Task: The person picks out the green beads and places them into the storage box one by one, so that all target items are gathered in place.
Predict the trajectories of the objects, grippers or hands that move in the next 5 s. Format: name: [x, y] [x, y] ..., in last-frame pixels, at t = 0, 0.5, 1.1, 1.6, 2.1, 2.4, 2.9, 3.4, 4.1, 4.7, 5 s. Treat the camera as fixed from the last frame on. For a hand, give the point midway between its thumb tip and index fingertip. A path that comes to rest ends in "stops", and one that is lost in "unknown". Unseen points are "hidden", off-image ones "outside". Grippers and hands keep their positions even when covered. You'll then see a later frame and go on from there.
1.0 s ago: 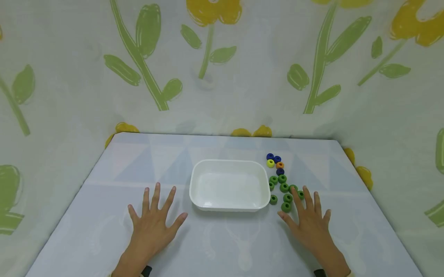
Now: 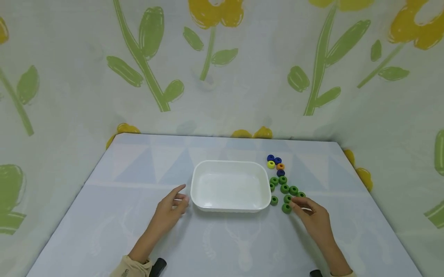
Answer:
green bead: [287, 209] [287, 209] [287, 209] [286, 208] [286, 208] [285, 208] [285, 207] [285, 207] [287, 201] [276, 195] [256, 192]
left hand: [186, 192] [191, 191] [191, 191] [191, 191] [192, 191] [192, 191] [192, 191] [192, 191] [193, 192] [195, 192] [198, 194]
right hand: [290, 201] [292, 204] [291, 206] [288, 208] [286, 209] [286, 209] [286, 208] [286, 207] [288, 204] [275, 198] [255, 195]

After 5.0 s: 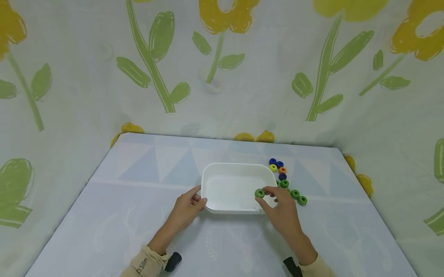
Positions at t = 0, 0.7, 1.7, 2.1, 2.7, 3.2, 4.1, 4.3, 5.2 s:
green bead: [259, 194] [226, 191] [214, 196] stops
right hand: [258, 197] [223, 193] [214, 198] [213, 199] [217, 194] [251, 188] [293, 202] [294, 204] [290, 205]

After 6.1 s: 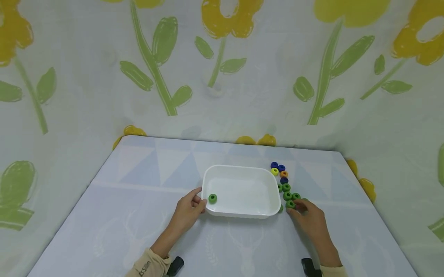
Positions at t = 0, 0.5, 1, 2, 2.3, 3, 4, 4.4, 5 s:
green bead: [291, 205] [289, 197] [272, 181] [228, 193] [227, 191] [218, 191] [213, 193] stops
right hand: [292, 207] [290, 199] [272, 183] [226, 195] [226, 195] [219, 193] [217, 195] [218, 194] [247, 186]

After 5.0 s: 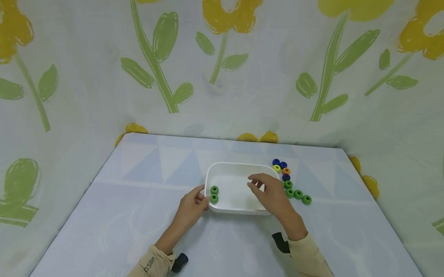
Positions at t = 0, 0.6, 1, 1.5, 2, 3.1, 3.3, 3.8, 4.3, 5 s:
green bead: [307, 199] [307, 199] [307, 200] [307, 200] [307, 200] [306, 196] [302, 193] [280, 181] [251, 176] [230, 184]
right hand: [247, 183] [287, 187] [300, 192] [310, 200] [309, 203] [306, 198] [301, 194] [280, 182] [249, 178] [229, 186]

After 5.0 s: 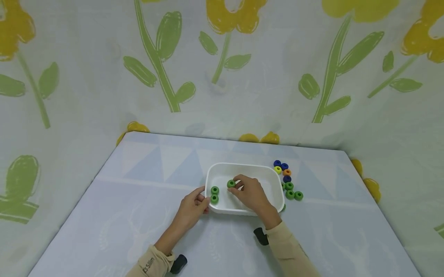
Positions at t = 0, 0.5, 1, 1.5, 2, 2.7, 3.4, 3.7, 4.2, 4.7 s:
green bead: [231, 184] [225, 187] [224, 187] [222, 185] [218, 184] [214, 183] stops
right hand: [229, 186] [223, 189] [223, 191] [222, 188] [220, 187] [219, 185] [239, 180] [262, 180] [292, 187] [300, 194]

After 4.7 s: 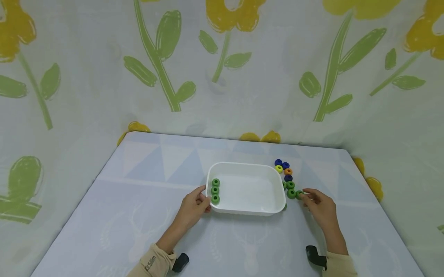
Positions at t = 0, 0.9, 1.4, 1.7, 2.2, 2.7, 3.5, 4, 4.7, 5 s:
green bead: [300, 195] [300, 195] [298, 193] [298, 193] [303, 189] [293, 181] [250, 181] [235, 191] [225, 196] [224, 197]
right hand: [301, 193] [300, 196] [298, 196] [298, 196] [303, 191] [293, 181] [249, 184] [233, 195] [224, 198] [222, 198]

